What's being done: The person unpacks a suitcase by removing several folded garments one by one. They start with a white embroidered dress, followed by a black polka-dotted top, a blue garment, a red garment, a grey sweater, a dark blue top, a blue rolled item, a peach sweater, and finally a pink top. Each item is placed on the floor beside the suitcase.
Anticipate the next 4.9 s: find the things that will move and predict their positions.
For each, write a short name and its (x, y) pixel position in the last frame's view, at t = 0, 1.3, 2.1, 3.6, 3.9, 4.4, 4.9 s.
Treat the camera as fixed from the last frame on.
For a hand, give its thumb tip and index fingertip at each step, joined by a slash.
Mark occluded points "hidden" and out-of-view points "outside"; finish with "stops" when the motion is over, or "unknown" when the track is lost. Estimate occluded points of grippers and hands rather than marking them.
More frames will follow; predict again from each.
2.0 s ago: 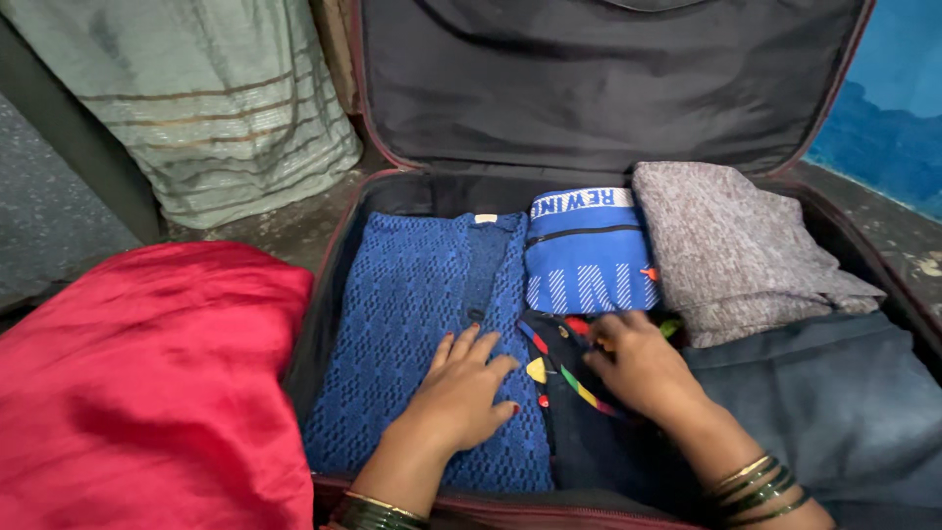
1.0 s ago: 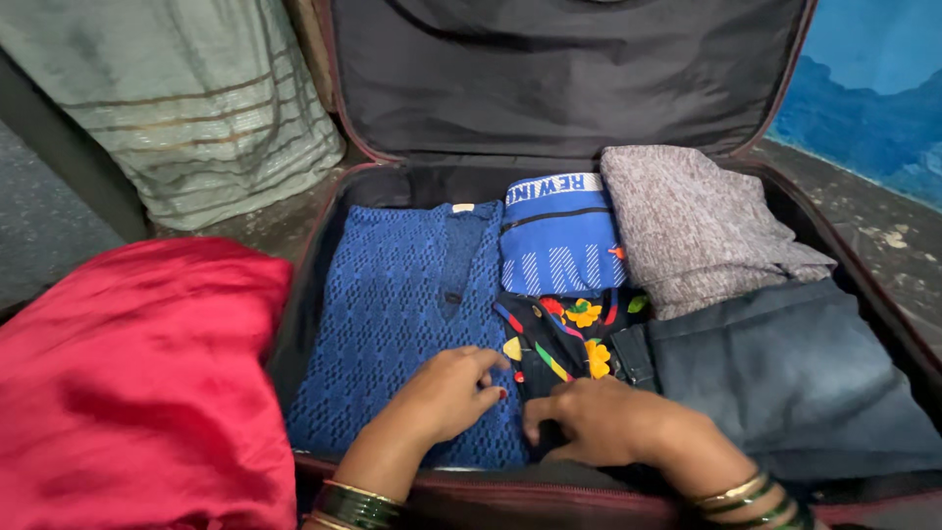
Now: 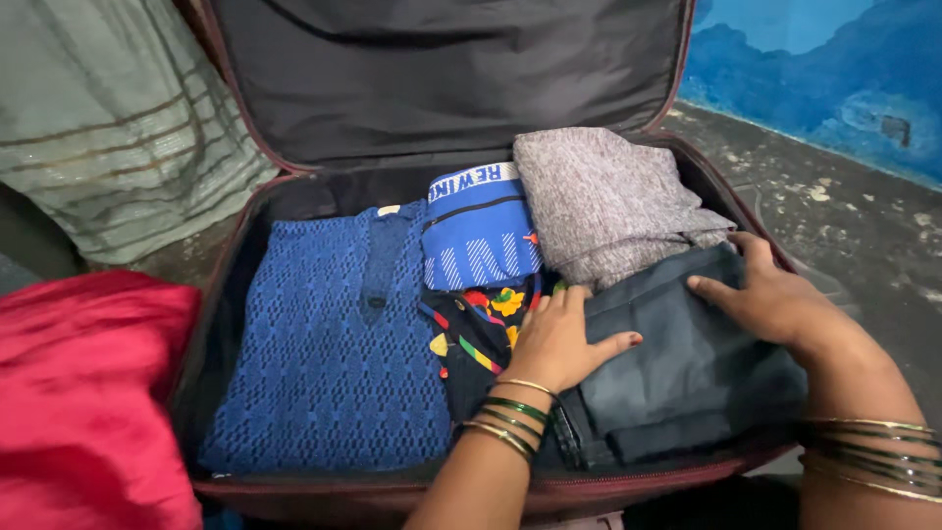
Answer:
folded dark blue jeans: (677, 358) (49, 408) (57, 418) stops
grey marled sweater: (611, 203) (611, 203) (611, 203) (626, 195) (623, 176) (619, 239) (599, 256)
left hand: (639, 343)/(585, 293) outside (291, 300)/(248, 242) (554, 273)/(568, 231) (548, 252)/(551, 236) (534, 245)/(559, 246) (557, 239)/(530, 211)
right hand: (694, 284)/(744, 236) (14, 452)/(29, 375) (358, 325)/(346, 278) (620, 261)/(650, 186) (658, 213)/(679, 171) (630, 267)/(627, 261) (653, 248)/(696, 200)

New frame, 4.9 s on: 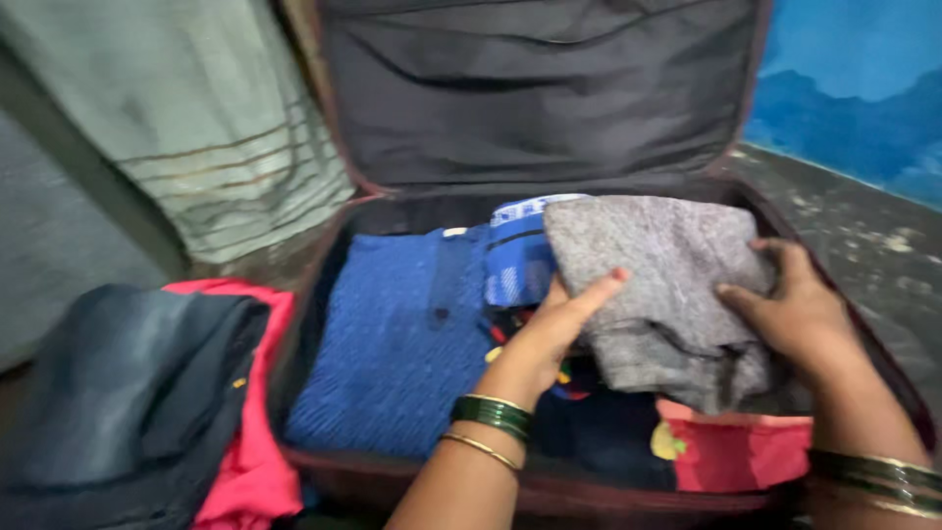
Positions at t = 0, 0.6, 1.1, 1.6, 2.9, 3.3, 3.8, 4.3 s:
grey marled sweater: (662, 294) (71, 319) (142, 373) (114, 380) stops
navy top with multicoloured trim: (589, 420) (589, 420) (589, 420) (575, 384) (555, 373) (567, 370) (561, 376) (563, 379)
left hand: (624, 276)/(597, 248) outside outside/(12, 342) (322, 330)/(347, 301) (482, 332)/(474, 342) (542, 388)/(503, 317) (521, 362)/(492, 328) (506, 338)/(510, 356)
right hand: (719, 291)/(766, 247) (167, 336)/(194, 239) (165, 402)/(198, 328) (506, 395)/(506, 376) (559, 372)/(569, 323) (547, 370)/(557, 327) (570, 373)/(573, 333) (551, 392)/(554, 343)

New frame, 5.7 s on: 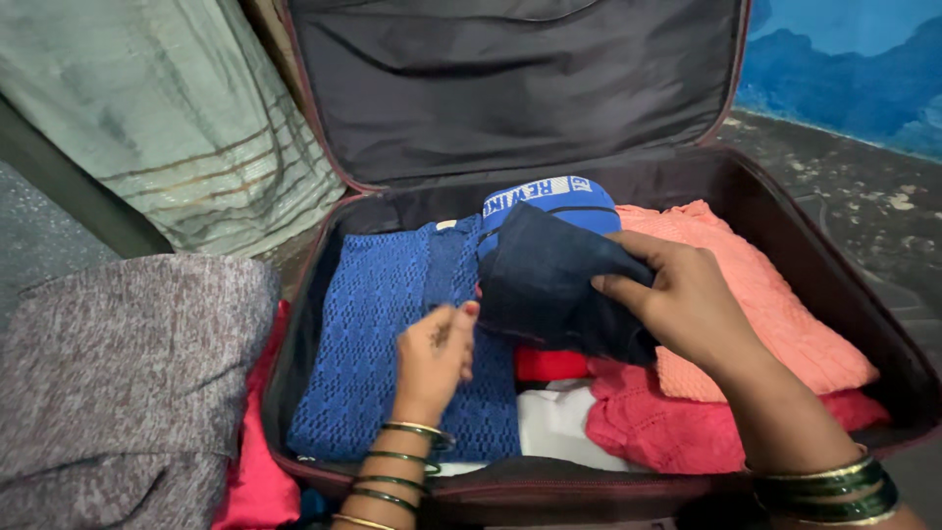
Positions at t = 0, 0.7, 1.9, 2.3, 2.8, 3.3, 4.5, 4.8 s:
navy top with multicoloured trim: (562, 287) (436, 309) (363, 208) (114, 359) (148, 334) stops
blue REWIND zip top: (559, 206) (559, 206) (559, 206) (559, 206) (559, 206) (529, 218) (547, 229) (549, 241)
left hand: (473, 316)/(452, 309) (344, 289)/(342, 264) (192, 171)/(216, 154) outside outside (484, 239)/(459, 224) (494, 249)/(502, 243) (492, 255)/(478, 259)
right hand: (597, 288)/(588, 252) (614, 342)/(533, 341) (455, 193)/(454, 142) (142, 383)/(149, 317) (298, 339)/(293, 274) (626, 250)/(629, 219) (592, 236)/(583, 225) (611, 253)/(597, 248)

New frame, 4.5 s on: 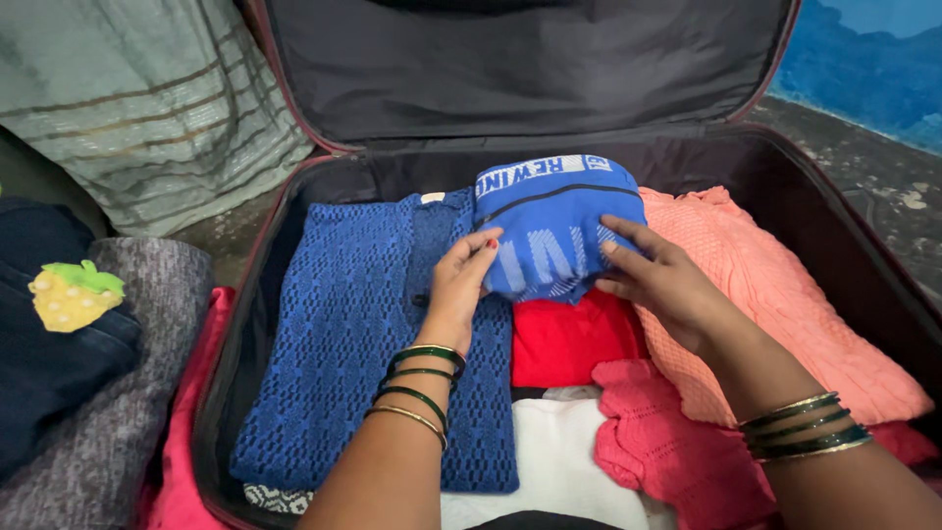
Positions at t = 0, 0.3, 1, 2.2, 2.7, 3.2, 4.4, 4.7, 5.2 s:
blue REWIND zip top: (559, 228) (561, 245) (567, 262) (576, 282) (578, 292) (601, 281) (578, 299) (211, 487) hidden
left hand: (489, 247)/(498, 239) (487, 255)/(470, 257) (505, 242)/(513, 228) (474, 249)/(501, 261) (513, 279)/(483, 268) (497, 261)/(492, 248) (482, 234)/(486, 223) (233, 270)/(165, 187) unknown
right hand: (615, 242)/(600, 225) (635, 263)/(617, 255) (584, 361)/(589, 216) (573, 340)/(563, 281) (630, 269)/(619, 269) (682, 228)/(639, 224) (741, 189)/(674, 163) (445, 313)/(490, 99) unknown

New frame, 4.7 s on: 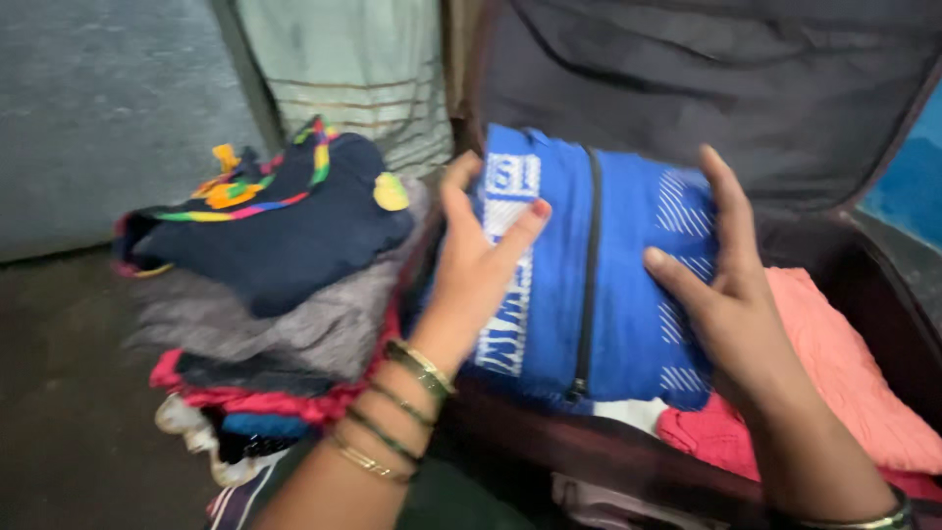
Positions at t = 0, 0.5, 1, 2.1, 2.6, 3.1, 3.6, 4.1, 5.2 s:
blue REWIND zip top: (596, 268) outside outside hidden hidden hidden hidden hidden hidden
peach knit sweater: (839, 361) (839, 361) (839, 361) (839, 361) (829, 339) (847, 333) (878, 309) (721, 319) (620, 255)
left hand: (538, 208)/(493, 160) outside outside/(123, 485) (715, 336)/(709, 302) (754, 363)/(708, 315) (752, 339)/(746, 350) (755, 328)/(722, 275) (581, 302)/(571, 273) (492, 223)/(498, 185)
right hand: (647, 259)/(705, 155) (68, 417)/(81, 275) outside/(95, 497) (746, 326)/(744, 299) (784, 306)/(786, 288) (805, 317)/(808, 304) (789, 315)/(793, 303) (691, 370)/(700, 323) (592, 296)/(601, 243)

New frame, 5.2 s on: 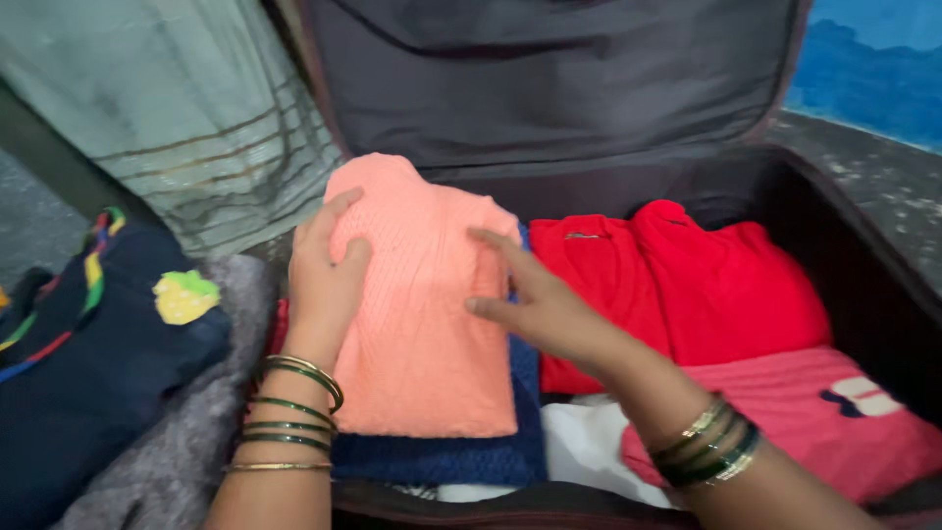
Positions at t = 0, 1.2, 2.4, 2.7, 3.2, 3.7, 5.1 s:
peach knit sweater: (419, 302) (411, 337) (408, 328) (398, 327) (386, 335) (403, 319) (397, 325)
pink knit top: (787, 427) (787, 427) (787, 427) (787, 427) (787, 427) (787, 427) (746, 454)
left hand: (357, 253)/(350, 207) (382, 261)/(359, 224) (447, 250)/(416, 222) (441, 284)/(412, 237) (425, 333)/(403, 268) (437, 314)/(406, 262) (419, 314)/(400, 253)
right hand: (481, 312)/(483, 243) (460, 280)/(472, 229) (453, 313)/(451, 274) (453, 332)/(457, 284) (443, 338)/(462, 282) (432, 242)/(439, 204) (770, 414)/(727, 361)

